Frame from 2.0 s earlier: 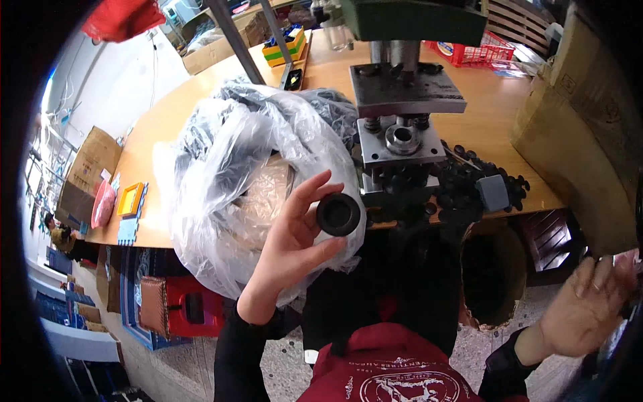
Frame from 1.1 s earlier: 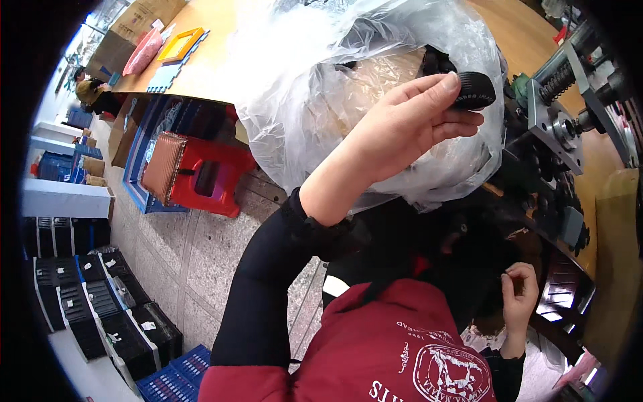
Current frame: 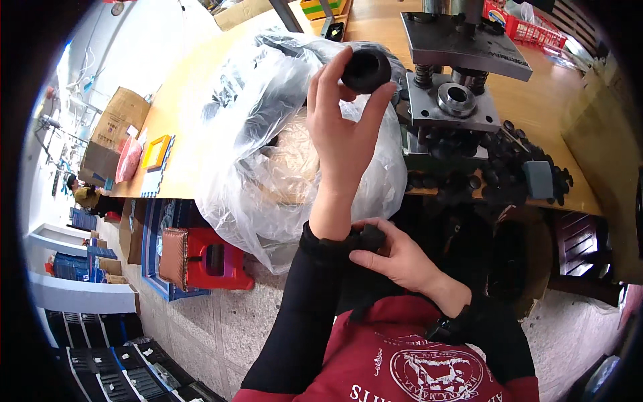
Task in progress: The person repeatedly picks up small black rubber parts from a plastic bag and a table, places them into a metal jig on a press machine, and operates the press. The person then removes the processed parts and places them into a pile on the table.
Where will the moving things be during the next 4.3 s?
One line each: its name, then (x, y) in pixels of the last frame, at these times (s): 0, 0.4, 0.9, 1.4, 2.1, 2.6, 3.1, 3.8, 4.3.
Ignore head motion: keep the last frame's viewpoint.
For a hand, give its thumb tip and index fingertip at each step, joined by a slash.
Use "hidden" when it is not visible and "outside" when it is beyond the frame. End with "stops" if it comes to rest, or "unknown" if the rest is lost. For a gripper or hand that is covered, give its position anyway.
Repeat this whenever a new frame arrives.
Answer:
black rubber tire: (366, 70) (403, 91) (347, 60) (354, 139) (449, 102) (448, 102) (457, 103) stops
left hand: (388, 90)/(350, 54) (406, 116)/(399, 72) (376, 80)/(324, 40) (364, 166)/(341, 112) (456, 117)/(441, 86) (459, 115)/(446, 88) (331, 134)/(329, 130) (272, 144)/(273, 139) (283, 155)/(282, 126)
right hand: (353, 256)/(351, 231) (345, 253)/(346, 232) (345, 270)/(345, 245) (483, 225)/(476, 227) (520, 218)/(521, 213) (532, 202)/(534, 193) (524, 187)/(538, 175) (524, 187)/(538, 172) (480, 153)/(506, 124)

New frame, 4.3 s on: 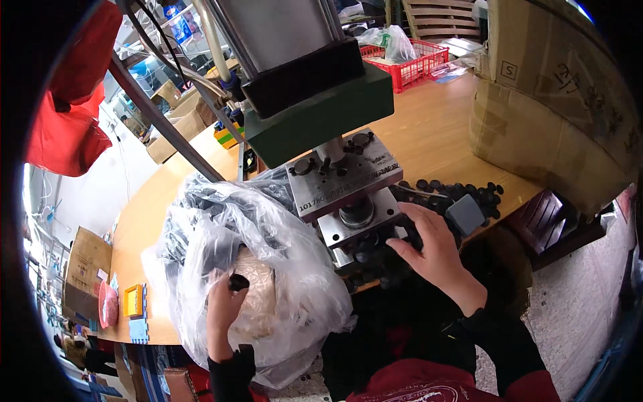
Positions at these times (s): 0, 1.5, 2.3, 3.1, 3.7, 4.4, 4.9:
black rubber tire: (238, 282) (353, 214) (377, 204) (361, 205) hidden hidden hidden
black rubber tire: hidden hidden hidden (307, 263) (355, 211) stops
left hand: (243, 296)/(233, 271) (369, 218)/(349, 197) (228, 282)/(226, 275) (308, 272)/(295, 252) (368, 215)/(347, 192) (263, 262)/(259, 255) (265, 252)/(259, 243)
right hand: (391, 243)/(404, 205) (481, 247)/(485, 226) (455, 219)/(461, 200) (347, 214)/(360, 189) (494, 256)/(506, 236) (460, 216)/(461, 198) (397, 236)/(399, 211)

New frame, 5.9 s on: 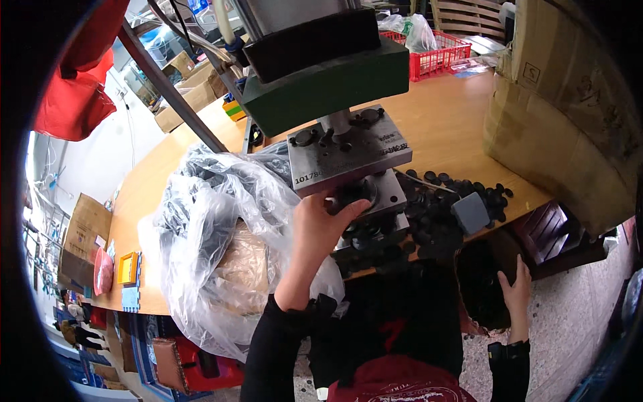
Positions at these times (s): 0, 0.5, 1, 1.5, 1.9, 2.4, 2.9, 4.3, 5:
black rubber tire: (351, 197) (359, 189) (371, 184) (371, 184) (374, 187) hidden hidden hidden hidden
black rubber tire: hidden hidden hidden hidden (246, 242) (353, 194) (358, 192) (365, 189) (506, 275)
black rubber tire: hidden hidden hidden hidden hidden hidden hidden (270, 260) (350, 194)
left hand: (361, 205)/(344, 184) (368, 196)/(346, 176) (287, 236)/(284, 231) (291, 233)/(287, 224) (256, 251)/(241, 236) (363, 208)/(343, 182) (369, 201)/(348, 177) (280, 274)/(263, 235) (360, 210)/(342, 179)
right hand: (500, 273)/(518, 254) (460, 212)/(469, 194) (464, 213)/(474, 192) (373, 196)/(387, 172) (367, 201)/(379, 175) (498, 266)/(516, 248) (464, 224)/(474, 202) (351, 191)/(369, 169) (498, 274)/(514, 260)

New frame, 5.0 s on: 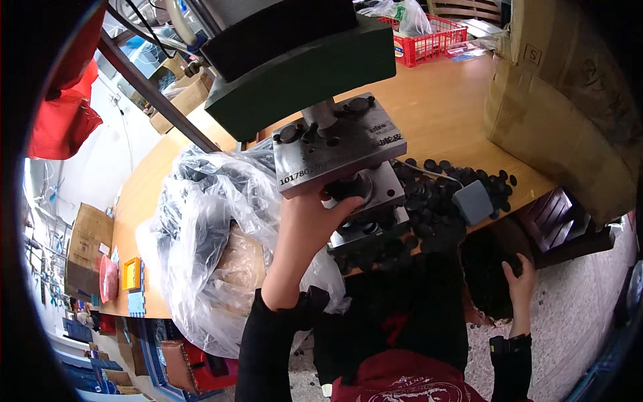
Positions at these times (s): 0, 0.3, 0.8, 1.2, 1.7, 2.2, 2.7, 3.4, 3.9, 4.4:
black rubber tire: (346, 188) (354, 186) (349, 188) (349, 188) (349, 188) (376, 188) (514, 257) hidden hidden hidden
black rubber tire: hidden hidden hidden hidden hidden (303, 238) (320, 219) (345, 179) (351, 182) (377, 183)
left hand: (358, 204)/(337, 172) (369, 194)/(345, 171) (264, 240)/(262, 241) (292, 200)/(288, 192) (275, 216)/(269, 208) (299, 259)/(278, 220) (338, 226)/(318, 194) (367, 190)/(340, 164) (370, 193)/(337, 168) (263, 231)/(261, 224)
right hand: (504, 265)/(520, 250) (494, 231)/(509, 207) (461, 202)/(470, 182) (473, 219)/(480, 195) (379, 210)/(391, 175) (371, 207)/(386, 174) (506, 262)/(523, 244) (498, 249)/(512, 228) (476, 212)/(484, 187) (460, 207)/(469, 187)

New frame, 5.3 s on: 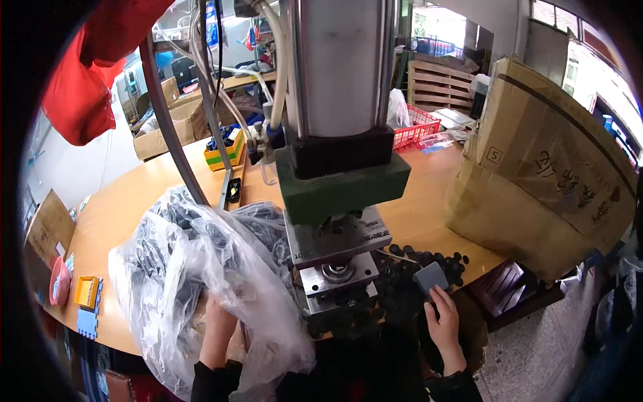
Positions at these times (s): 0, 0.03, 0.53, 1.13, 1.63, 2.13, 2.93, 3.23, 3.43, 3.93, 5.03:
black rubber tire: hidden hidden (320, 343) (328, 274) (340, 267) (340, 267) (340, 267) (340, 265) (340, 262) (345, 261) (477, 331)
black rubber tire: hidden hidden hidden hidden hidden hidden (211, 285) (218, 331) (234, 339) (247, 347) (284, 348)
left hand: (241, 299)/(240, 290) (237, 304)/(236, 296) (311, 338)/(315, 329) (338, 286)/(316, 261) (350, 269)/(333, 253) (251, 293)/(245, 291) (215, 289)/(202, 271) (223, 341)/(213, 317) (240, 352)/(226, 324) (252, 359)/(239, 330) (288, 362)/(276, 331)
right hand: (427, 305)/(432, 291) (426, 305)/(431, 290) (387, 334)/(393, 305) (392, 330)/(392, 306) (425, 314)/(423, 299) (428, 283)/(437, 267) (359, 288)/(372, 259) (323, 272)/(344, 243) (328, 269)/(346, 243) (325, 265)/(337, 247) (491, 314)/(475, 318)

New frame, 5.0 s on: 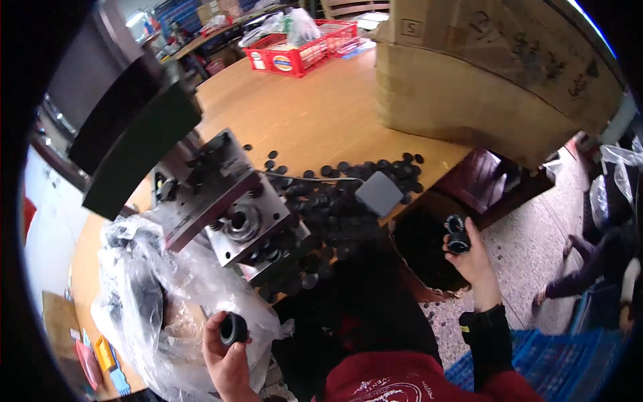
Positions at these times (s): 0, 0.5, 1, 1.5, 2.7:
black rubber tire: (233, 330) (238, 232) (244, 222) (244, 222) hidden
left hand: (241, 343)/(221, 313) (252, 245)/(223, 222) (255, 231)/(232, 212) (257, 223)/(225, 210) (167, 245)/(163, 235)
right hand: (470, 219)/(452, 226) (421, 251)/(429, 235) (418, 240)/(421, 226) (384, 195)/(386, 176) (333, 218)/(333, 199)

